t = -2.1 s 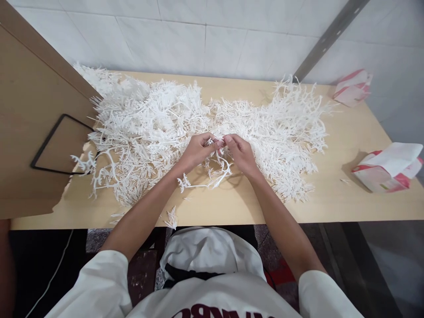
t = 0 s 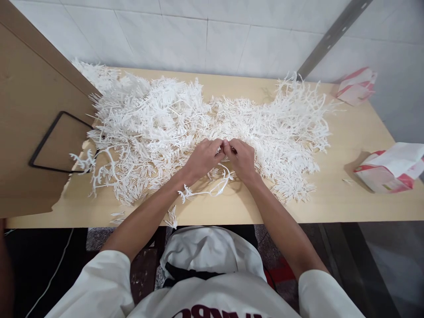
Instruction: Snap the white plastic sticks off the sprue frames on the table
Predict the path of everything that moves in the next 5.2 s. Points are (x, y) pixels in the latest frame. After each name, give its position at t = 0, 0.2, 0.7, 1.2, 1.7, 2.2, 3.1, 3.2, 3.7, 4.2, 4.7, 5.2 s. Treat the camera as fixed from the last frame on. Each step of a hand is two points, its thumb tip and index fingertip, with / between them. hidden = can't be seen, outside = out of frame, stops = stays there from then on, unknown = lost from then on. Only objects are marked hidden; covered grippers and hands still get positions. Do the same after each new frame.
white plastic sprue frame: (213, 181) (217, 184) (215, 179) (216, 180) (219, 177) (218, 169) (218, 167) (218, 166) (218, 163) (219, 167) (216, 172) (219, 167)
left hand: (222, 149)/(220, 152) (224, 149)/(223, 151) (220, 146)/(219, 149) (219, 142)/(220, 143) (222, 145)/(220, 146) (218, 139)/(216, 134) (224, 142)/(220, 136) (220, 142)/(226, 136) (217, 135)/(222, 132) (221, 142)/(222, 141) (217, 143)/(220, 147) (220, 142)/(221, 143)
right hand: (224, 142)/(229, 154) (227, 142)/(231, 155) (224, 138)/(225, 149) (222, 141)/(221, 146) (223, 140)/(224, 149) (229, 137)/(228, 134) (229, 137)/(224, 139) (230, 136)/(227, 137) (227, 139)/(223, 135) (223, 142)/(222, 140) (223, 144)/(220, 148) (229, 137)/(224, 138)

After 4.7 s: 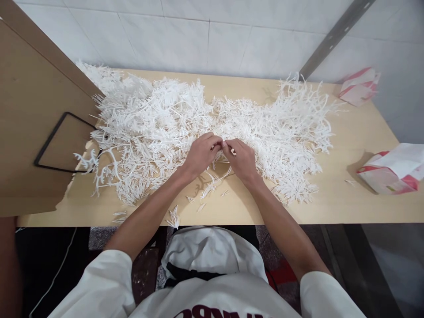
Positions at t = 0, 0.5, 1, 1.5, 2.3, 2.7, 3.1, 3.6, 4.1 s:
white plastic sprue frame: (218, 172) (221, 167) (220, 167) (217, 171) (220, 165) (219, 170) (220, 166) (220, 165) (223, 163)
right hand: (224, 144)/(221, 148) (231, 138)/(226, 139) (224, 145)/(225, 150) (222, 146)/(228, 155) (224, 144)/(221, 145) (223, 147)/(224, 153) (230, 141)/(225, 135) (224, 143)/(224, 145) (231, 137)/(234, 135)

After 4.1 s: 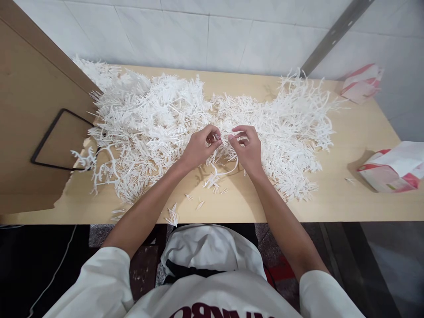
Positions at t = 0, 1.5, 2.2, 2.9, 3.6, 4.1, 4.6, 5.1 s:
white plastic sprue frame: (222, 161) (220, 165) (218, 166) (221, 161) (221, 149) (224, 146) (215, 137) (207, 130)
left hand: (220, 141)/(219, 138) (223, 144)/(224, 136) (221, 143)/(220, 144) (224, 140)/(223, 141) (212, 128)/(213, 122) (212, 127)/(214, 115) (206, 116)/(206, 109) (169, 98)/(180, 107)
right hand: (231, 134)/(234, 132) (224, 139)/(224, 147) (230, 140)/(232, 145) (227, 140)/(225, 144) (234, 134)/(236, 126) (247, 131)/(242, 126) (228, 144)/(226, 128) (228, 141)/(240, 150)

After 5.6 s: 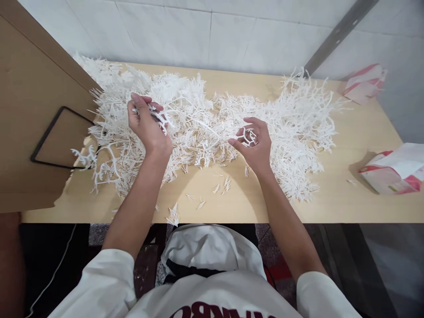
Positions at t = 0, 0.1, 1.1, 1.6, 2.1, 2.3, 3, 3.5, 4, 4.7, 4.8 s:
white plastic sprue frame: hidden hidden (201, 141) (215, 129) (223, 134) (223, 134) (220, 144) (222, 147) (222, 145) (222, 148) (222, 148)
left hand: (127, 94)/(148, 102) (129, 94)/(152, 101) (217, 151)/(212, 142) (213, 127)/(214, 120) (216, 133)/(217, 120) (222, 138)/(218, 117) (228, 142)/(210, 144) (221, 144)/(214, 149) (221, 137)/(216, 141) (221, 142)/(217, 145) (220, 144)/(217, 146)
right hand: (234, 141)/(244, 122) (233, 143)/(242, 123) (266, 128)/(277, 110) (223, 144)/(221, 126) (241, 131)/(238, 126) (236, 133)/(233, 131) (228, 140)/(227, 135) (227, 141)/(227, 145) (234, 136)/(229, 130) (228, 139)/(226, 143) (230, 138)/(226, 141)

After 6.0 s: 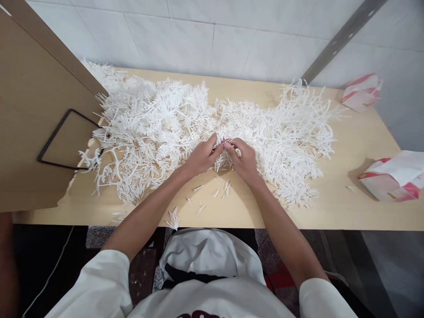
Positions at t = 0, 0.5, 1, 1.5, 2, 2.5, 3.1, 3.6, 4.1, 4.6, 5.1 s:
white plastic sprue frame: (222, 155) (215, 149) (220, 156) (220, 155) (220, 154) (221, 153) (221, 151) (220, 154) (222, 157) (221, 156) (221, 152)
left hand: (225, 144)/(219, 149) (215, 138)/(212, 141) (223, 144)/(218, 147) (224, 147)/(217, 149) (220, 150)/(219, 149) (225, 139)/(215, 146) (231, 148)/(222, 147) (230, 150)/(221, 148) (232, 150)/(219, 149) (230, 149)/(219, 149) (227, 142)/(218, 141)
right hand: (228, 145)/(224, 145) (239, 141)/(237, 150) (224, 148)/(220, 146) (226, 149)/(225, 154) (229, 152)/(230, 159) (226, 148)/(220, 140) (230, 144)/(229, 150) (225, 146)/(229, 154) (229, 143)/(231, 155) (224, 147)/(229, 159) (229, 142)/(226, 142)

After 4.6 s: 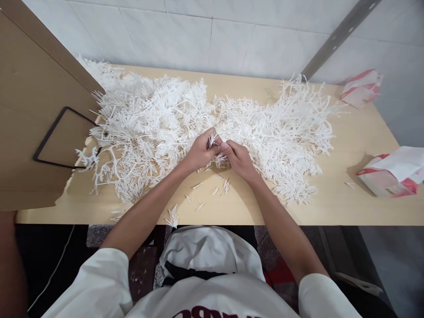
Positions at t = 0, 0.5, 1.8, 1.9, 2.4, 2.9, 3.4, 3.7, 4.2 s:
left hand: (229, 146)/(218, 146) (226, 139)/(216, 138) (228, 141)/(224, 145) (228, 140)/(223, 144) (232, 149)/(228, 152) (227, 139)/(222, 142) (229, 141)/(224, 145) (223, 134)/(220, 137) (228, 144)/(223, 140)
right hand: (222, 145)/(228, 156) (227, 139)/(225, 139) (236, 134)/(233, 130) (235, 135)/(228, 134) (236, 135)/(234, 150) (224, 141)/(222, 146) (234, 133)/(232, 143) (232, 135)/(228, 133) (234, 135)/(231, 138)

